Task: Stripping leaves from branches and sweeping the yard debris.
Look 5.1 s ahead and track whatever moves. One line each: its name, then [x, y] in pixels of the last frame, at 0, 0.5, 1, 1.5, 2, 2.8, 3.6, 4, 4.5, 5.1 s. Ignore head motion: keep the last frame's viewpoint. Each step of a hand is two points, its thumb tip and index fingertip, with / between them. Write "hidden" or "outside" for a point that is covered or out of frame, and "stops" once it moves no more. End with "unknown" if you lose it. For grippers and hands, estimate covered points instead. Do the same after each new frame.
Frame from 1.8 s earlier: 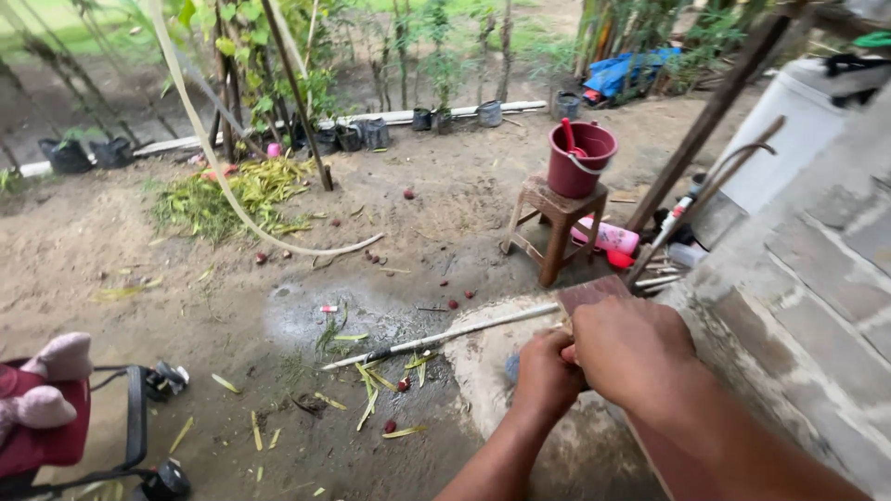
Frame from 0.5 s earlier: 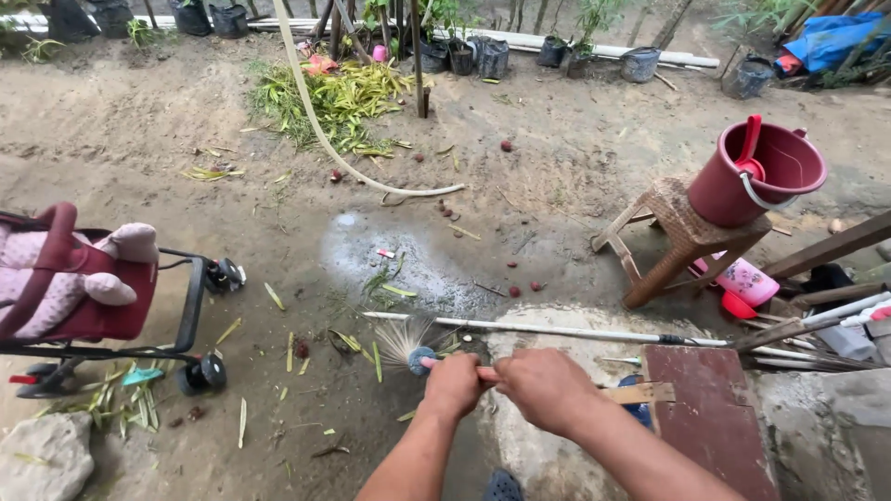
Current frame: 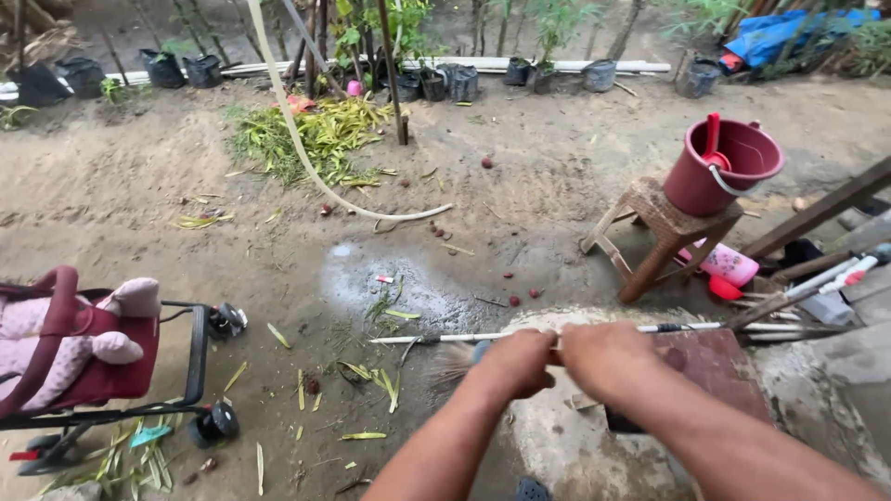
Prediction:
stick broom with pink handle and blue collar: [482, 356] [575, 356] [564, 414] outside [497, 450] [533, 471] outside [462, 440] outside outside
left hand: [548, 376]/[544, 343] [470, 419]/[456, 374] outside/[416, 491] outside outside outside outside outside outside outside
right hand: [577, 356]/[584, 354] [624, 448]/[632, 451] outside/[591, 490] outside outside outside outside outside/[504, 490] outside outside

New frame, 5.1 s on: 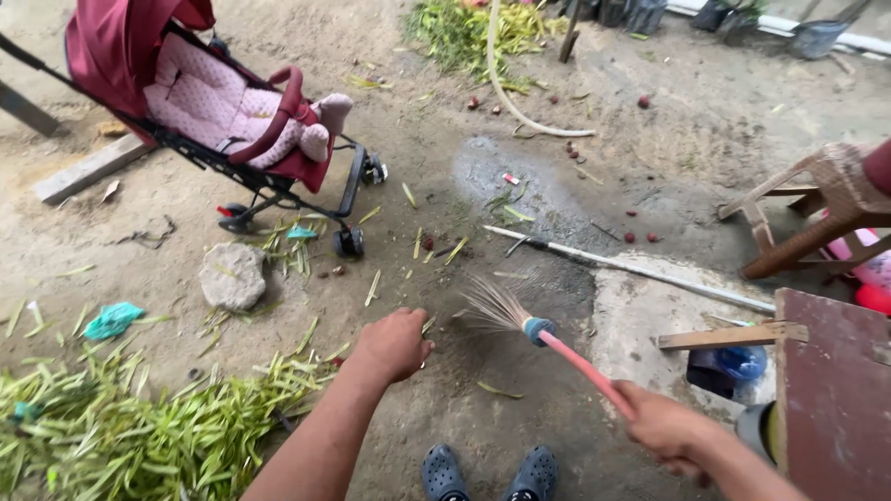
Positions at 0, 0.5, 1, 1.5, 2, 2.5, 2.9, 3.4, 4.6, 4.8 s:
stick broom with pink handle and blue collar: [550, 340] [625, 238] [609, 176] [554, 220] [596, 163] [588, 156] [582, 198] [564, 167] [526, 154] [497, 216]
left hand: [428, 347]/[417, 326] [462, 293]/[451, 272] [477, 248]/[462, 236] [495, 216]/[480, 206] [497, 219]/[479, 209] [489, 218]/[471, 208] [485, 223]/[469, 212] [486, 222]/[469, 213] [466, 254]/[446, 242] [464, 258]/[445, 247]
right hand: [633, 431]/[611, 385] [666, 319]/[675, 292] [627, 235]/[630, 216] [659, 272]/[631, 247] [636, 212]/[625, 197] [663, 216]/[653, 192] [625, 247]/[619, 232] [636, 227]/[626, 205] [561, 201]/[552, 187] [577, 247]/[551, 228]

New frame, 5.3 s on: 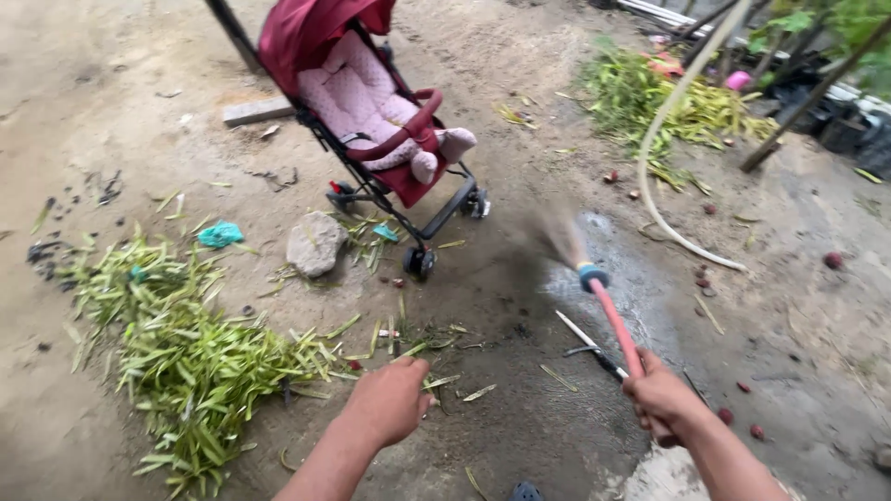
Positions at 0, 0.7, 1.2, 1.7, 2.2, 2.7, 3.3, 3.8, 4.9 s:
stick broom with pink handle and blue collar: [599, 288] [560, 332] [542, 397] [641, 379] [484, 466] [575, 484] [518, 494] outside outside
left hand: [428, 403]/[416, 380] [432, 409]/[422, 385] [444, 432]/[435, 406] [440, 434]/[433, 405] [355, 479]/[356, 448] [344, 494]/[345, 459] outside/[408, 480] outside/[392, 493] outside
right hand: [623, 391]/[632, 352] [647, 448]/[638, 396] outside/[597, 453] [645, 497]/[664, 452] outside outside outside outside outside

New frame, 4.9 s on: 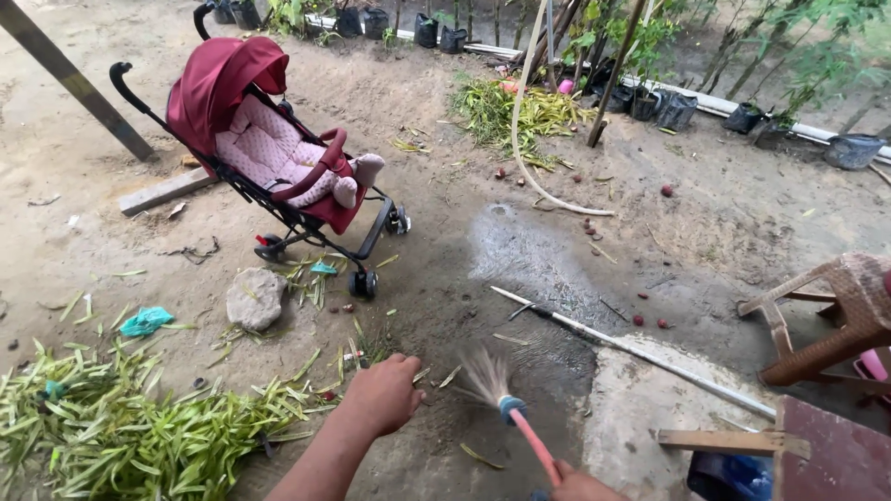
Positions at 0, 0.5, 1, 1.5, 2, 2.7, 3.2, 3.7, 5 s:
stick broom with pink handle and blue collar: [518, 417] [545, 344] [544, 410] [547, 398] [473, 397] outside outside outside outside
left hand: [421, 396]/[412, 372] [393, 416]/[384, 395] [399, 431]/[387, 409] [441, 433]/[432, 404] [392, 434]/[385, 408] outside outside outside outside
right hand: [561, 495]/[554, 467] [581, 437]/[582, 406] [650, 483]/[629, 449] [578, 489]/[582, 452] outside/[540, 459] outside outside outside outside

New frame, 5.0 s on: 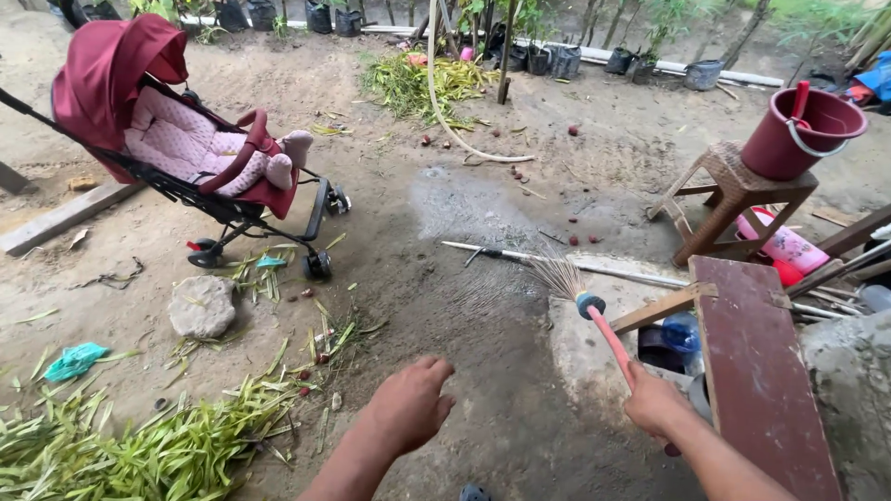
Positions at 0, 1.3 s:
stick broom with pink handle and blue collar: [594, 315] [527, 376]
left hand: [450, 401]/[447, 373] [395, 407]/[392, 389]
right hand: [635, 400]/[633, 360] [575, 459]/[569, 437]

